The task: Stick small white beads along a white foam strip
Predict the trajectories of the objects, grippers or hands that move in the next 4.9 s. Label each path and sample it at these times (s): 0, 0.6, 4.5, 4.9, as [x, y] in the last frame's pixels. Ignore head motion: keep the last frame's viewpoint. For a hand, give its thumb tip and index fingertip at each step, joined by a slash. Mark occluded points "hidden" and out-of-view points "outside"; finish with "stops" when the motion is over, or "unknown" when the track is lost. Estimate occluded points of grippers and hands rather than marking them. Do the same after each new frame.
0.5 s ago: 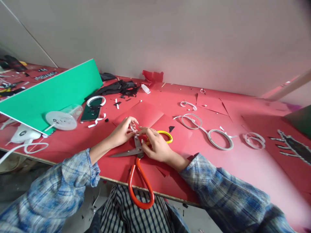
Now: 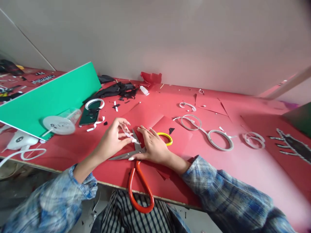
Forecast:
scissors with red and yellow handles: [138, 153] [138, 153] [212, 125] [191, 146]
short white strip: [132, 138] [123, 121] outside [93, 138]
creased red paper sheet: [145, 127] [145, 127] [85, 97] [120, 134]
left hand: [134, 139]/[128, 127] [127, 124]/[118, 109] [56, 130]/[56, 121] [114, 145]/[116, 137]
right hand: [129, 160]/[136, 130] [129, 161]/[136, 129] outside/[308, 158] outside/[266, 174]

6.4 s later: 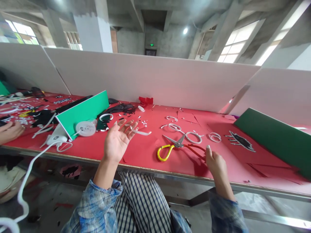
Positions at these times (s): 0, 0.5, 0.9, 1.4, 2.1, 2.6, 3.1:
short white strip: [141, 133] [156, 156] [154, 148] [158, 146] [149, 145] [148, 159] [153, 159]
left hand: [117, 121]/[124, 121] [143, 171]/[149, 174] [145, 164]/[148, 164] [160, 150]/[157, 149] [149, 152]/[151, 152] [148, 161]/[144, 137] [137, 153]/[118, 132]
right hand: [206, 143]/[208, 154] [160, 149]/[152, 153] [169, 140]/[165, 143] [163, 145]/[158, 143] [163, 145]/[168, 131] [152, 158]/[145, 154] [161, 161]/[150, 160]

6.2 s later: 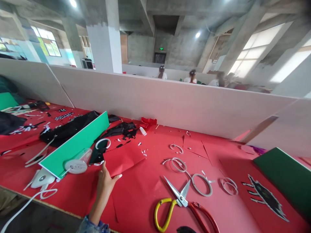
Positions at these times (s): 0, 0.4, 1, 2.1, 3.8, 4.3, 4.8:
creased red paper sheet: [124, 157] [126, 160] [131, 194] [135, 193] stops
smartphone: [98, 153] [98, 153] [98, 153] [100, 148] [141, 157] [141, 153] [116, 144]
left hand: [118, 170]/[106, 161] [115, 153]/[116, 148] [135, 163]/[137, 166] [105, 150]/[101, 146] [138, 141]/[134, 138] [136, 142]/[142, 142] [116, 134]/[114, 134]

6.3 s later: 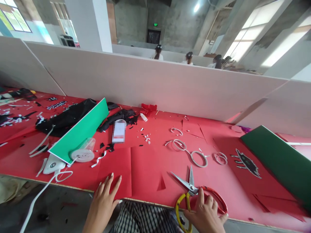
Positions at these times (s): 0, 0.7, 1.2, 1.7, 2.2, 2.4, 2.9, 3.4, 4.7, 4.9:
scissors with red and yellow handles: [193, 190] [225, 208] [183, 221] [179, 211] [177, 206] [176, 206] [176, 205] [175, 205] [175, 209] [175, 208]
creased red paper sheet: [131, 172] [144, 169] [152, 165] [156, 170] stops
left hand: [115, 196]/[121, 178] [130, 182]/[142, 167] [147, 181]/[155, 171] [150, 186]/[159, 177] [155, 191]/[161, 181] [155, 192]/[162, 182] [155, 191]/[161, 181] [155, 191]/[161, 182] stops
right hand: [188, 207]/[201, 190] [231, 229]/[210, 211] outside/[175, 223] [193, 214]/[176, 216] [179, 209]/[175, 218] [179, 209]/[175, 218] [178, 210]/[175, 218] [176, 213]/[175, 223] [175, 216]/outside [174, 216]/outside

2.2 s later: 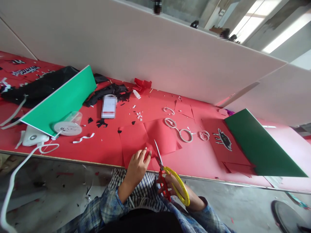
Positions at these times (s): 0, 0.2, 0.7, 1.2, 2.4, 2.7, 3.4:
right hand: [163, 171]/[159, 178] [163, 171]/[159, 178] [162, 172]/[159, 178] [160, 174]/[159, 181] [159, 177]/[162, 189] stops

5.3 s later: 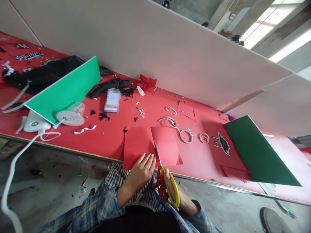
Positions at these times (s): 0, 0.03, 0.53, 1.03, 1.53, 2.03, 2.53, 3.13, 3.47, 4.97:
scissors with red and yellow handles: [161, 169] [161, 169] [161, 168] [162, 169] [162, 169] [163, 167] [164, 162] [163, 161] [163, 161] hidden
creased red paper sheet: [151, 147] [151, 147] [152, 147] [152, 147] [152, 147] [154, 148] [156, 151] [156, 150] [157, 150] [158, 156]
left hand: [151, 167]/[155, 159] [152, 167]/[156, 159] [151, 167]/[155, 160] [151, 166]/[156, 160] [151, 166]/[155, 160] [150, 167]/[156, 161] [155, 172]/[159, 166] [154, 173]/[158, 166] [154, 173]/[158, 166] [157, 180]/[161, 172]
right hand: [165, 168]/[155, 188] [165, 168]/[156, 190] [162, 169]/[157, 181] [161, 169]/[158, 180] [160, 169]/[158, 180] [167, 168]/[156, 178] [166, 161]/[158, 180] [163, 162]/[161, 184] [163, 162]/[162, 183] unknown

